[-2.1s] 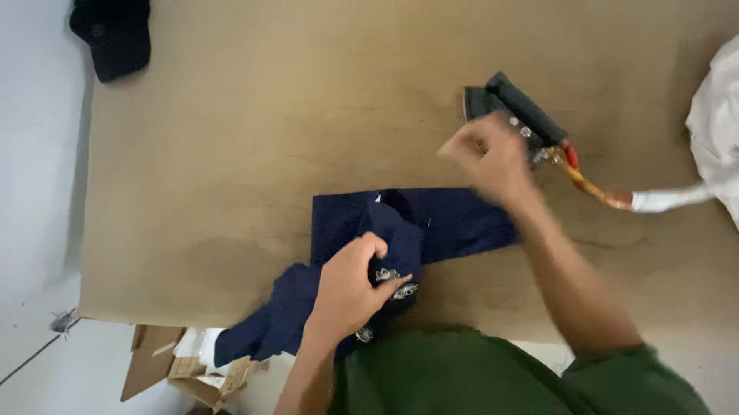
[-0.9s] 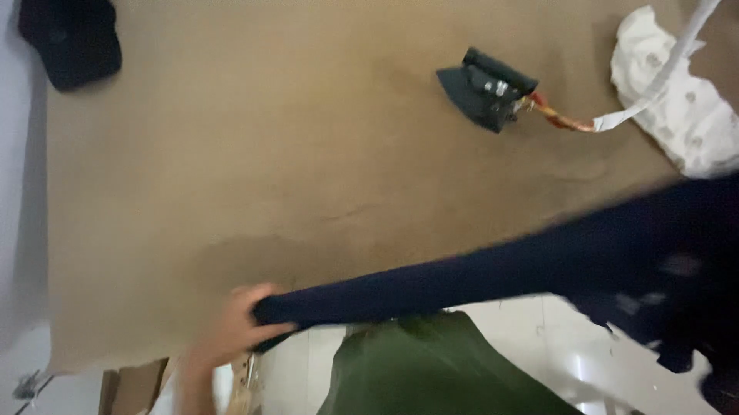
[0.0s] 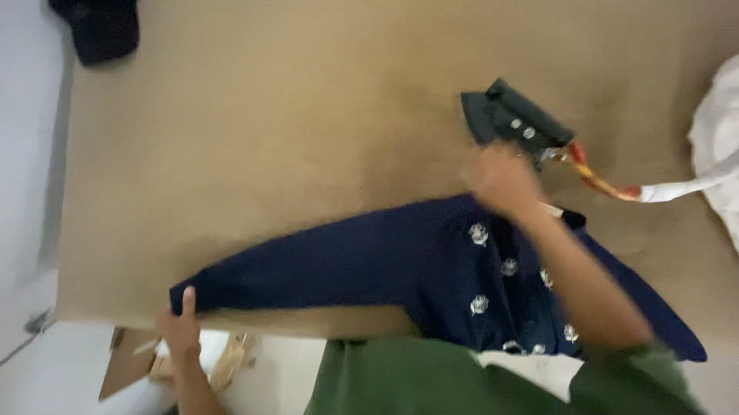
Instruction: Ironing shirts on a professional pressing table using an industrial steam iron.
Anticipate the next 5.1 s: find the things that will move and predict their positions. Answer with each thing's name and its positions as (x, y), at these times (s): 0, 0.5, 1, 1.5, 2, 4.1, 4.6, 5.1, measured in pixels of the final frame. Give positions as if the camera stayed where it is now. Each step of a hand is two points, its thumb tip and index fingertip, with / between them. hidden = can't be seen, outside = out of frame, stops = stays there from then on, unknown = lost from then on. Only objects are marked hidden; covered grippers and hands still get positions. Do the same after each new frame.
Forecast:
navy shirt with white embroidered flowers: (491, 277) (436, 285) (398, 309) (325, 295) (336, 304) outside (353, 260) (353, 260)
black steam iron: (514, 124) (467, 155) (404, 257) (242, 292) (208, 290) (436, 102) stops
left hand: (185, 292)/(187, 312) (184, 285)/(180, 279) (199, 299)/(194, 279) (181, 314)/(171, 279) (99, 314)/(94, 306) outside (156, 214)/(126, 201) (99, 219)/(53, 210)
right hand: (460, 168)/(472, 157) (447, 162)/(472, 147) (362, 282)/(395, 258) (196, 324)/(225, 294) (154, 315)/(177, 293) unknown

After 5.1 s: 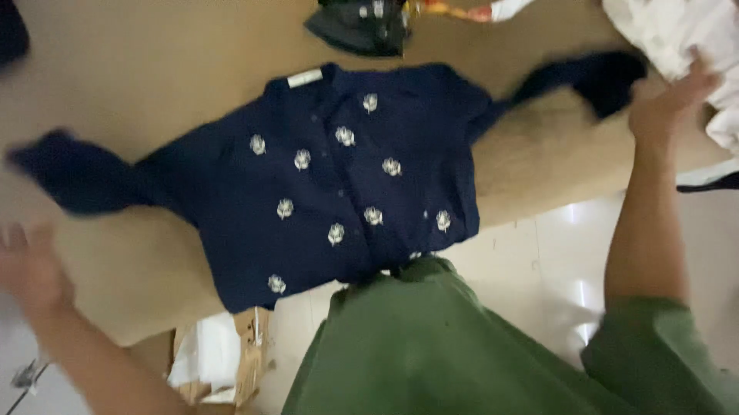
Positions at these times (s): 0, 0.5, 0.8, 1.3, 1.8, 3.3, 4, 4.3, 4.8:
navy shirt with white embroidered flowers: (341, 196) (345, 204) (357, 191) (354, 198) (353, 230) (353, 230) (362, 217) (355, 198) (355, 198)
black steam iron: (364, 23) (364, 23) (364, 23) (364, 23) (364, 23) (369, 178) (293, 188) (291, 246) (256, 245)
left hand: (66, 229)/(11, 233) (215, 299)/(208, 297) (226, 296)/(211, 293) (314, 135)/(302, 110) (295, 99)/(284, 80) (313, 109)/(304, 108) (258, 116)/(249, 122) (152, 87)/(168, 90) (140, 264)/(150, 258)
right hand: (628, 99)/(649, 84) (504, 204)/(529, 207) (496, 207)/(514, 200) (343, 119)/(335, 98) (331, 54)/(323, 32) (333, 173)/(355, 156) (252, 215)/(269, 197) (256, 283)/(271, 261) (209, 275)/(225, 254)

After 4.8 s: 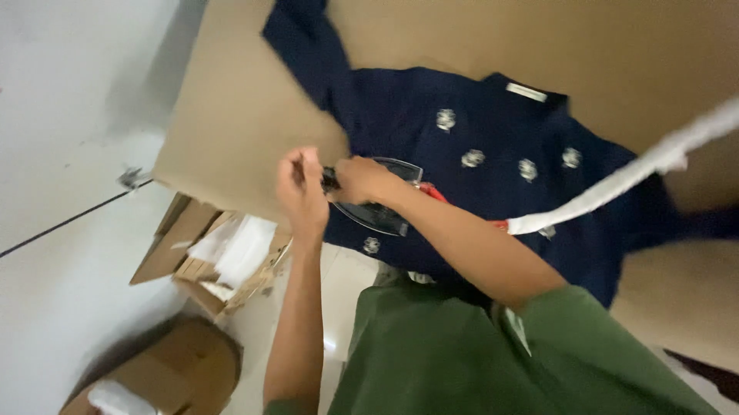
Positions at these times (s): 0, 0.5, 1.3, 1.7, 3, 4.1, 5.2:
navy shirt with white embroidered flowers: (485, 202) (485, 202) (485, 202) (485, 202) (497, 148) (507, 102) (507, 102)
black steam iron: (374, 194) (554, 292) (643, 293) (562, 185) (721, 260) (721, 260) (663, 240)
left hand: (313, 155)/(314, 153) (507, 206)/(506, 190) (591, 141)/(585, 116) (599, 129)/(578, 125) (457, 10)/(433, 13) (589, 270)/(614, 240) (615, 308)/(622, 262)
right hand: (329, 194)/(347, 184) (556, 285)/(567, 290) (690, 288)/(685, 290) (573, 158)/(578, 164) (640, 99)/(642, 106) outside (713, 213)/(732, 233)

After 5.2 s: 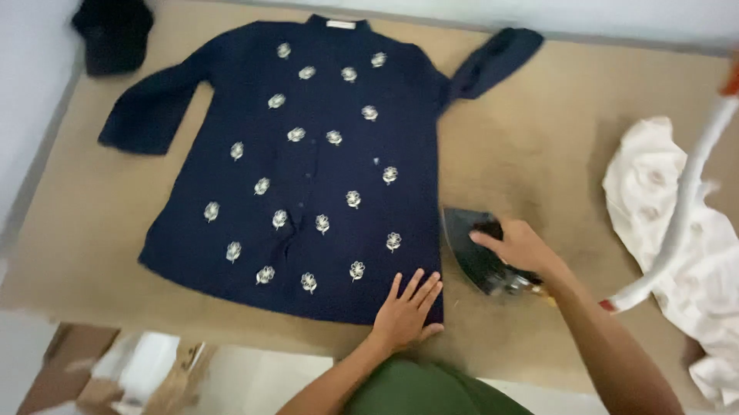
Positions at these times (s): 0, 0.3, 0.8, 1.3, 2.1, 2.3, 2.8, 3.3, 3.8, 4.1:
black steam iron: (487, 251) (440, 156) (436, 308) (350, 296) (370, 316) (370, 278) (346, 140) (349, 137) (324, 258) (288, 282)
left hand: (444, 327)/(442, 280) (444, 330)/(444, 286) (355, 299)/(341, 271) (295, 258)/(281, 245) (294, 289)/(298, 280) (292, 294)/(295, 286) (279, 288)/(293, 283) (283, 297)/(292, 290) (192, 255)/(195, 238) (172, 245)/(140, 246)
right hand: (465, 221)/(493, 235) (414, 131)/(442, 129) (396, 301)/(420, 281) (299, 324)/(316, 291) (303, 302)/(348, 293) (317, 264)/(344, 264) (308, 103)/(334, 111) (311, 96)/(345, 93) (260, 236)/(296, 225) (208, 281)/(242, 261)

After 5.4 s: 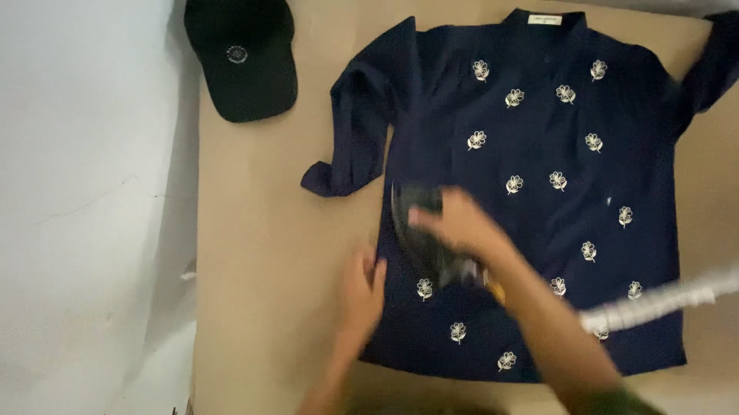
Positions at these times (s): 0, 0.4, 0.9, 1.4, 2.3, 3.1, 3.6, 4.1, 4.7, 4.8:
navy shirt with white embroidered flowers: (533, 202) (533, 202) (533, 202) (533, 202) (533, 202) (463, 350) (414, 396) outside outside outside
black steam iron: (436, 231) (416, 288) (550, 304) (555, 403) outside outside stops
left hand: (382, 258)/(369, 241) (370, 352)/(369, 355) (312, 393)/(311, 392) (421, 333)/(414, 322) (439, 301)/(426, 294) outside outside outside unknown
right hand: (406, 219)/(426, 226) (370, 276)/(397, 261) (441, 222)/(469, 206) (475, 405)/(483, 381) (643, 314)/(652, 312) outside outside outside outside outside

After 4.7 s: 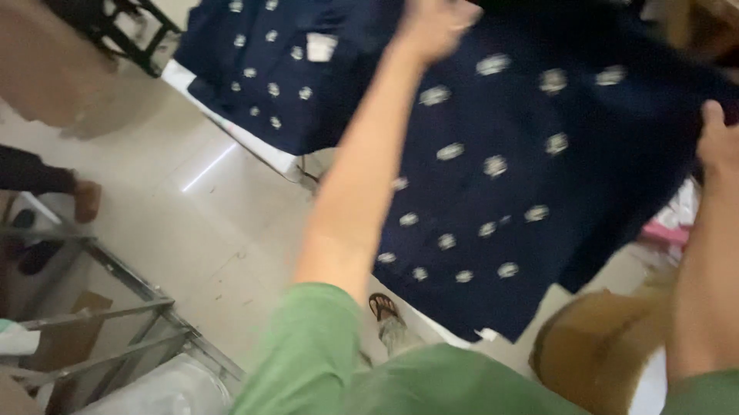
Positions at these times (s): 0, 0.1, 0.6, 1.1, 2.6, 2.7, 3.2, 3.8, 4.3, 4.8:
right hand: (699, 107)/(722, 95) (639, 132)/(684, 117) (420, 278)/(428, 259) (209, 344)/(207, 337) outside outside outside outside outside outside

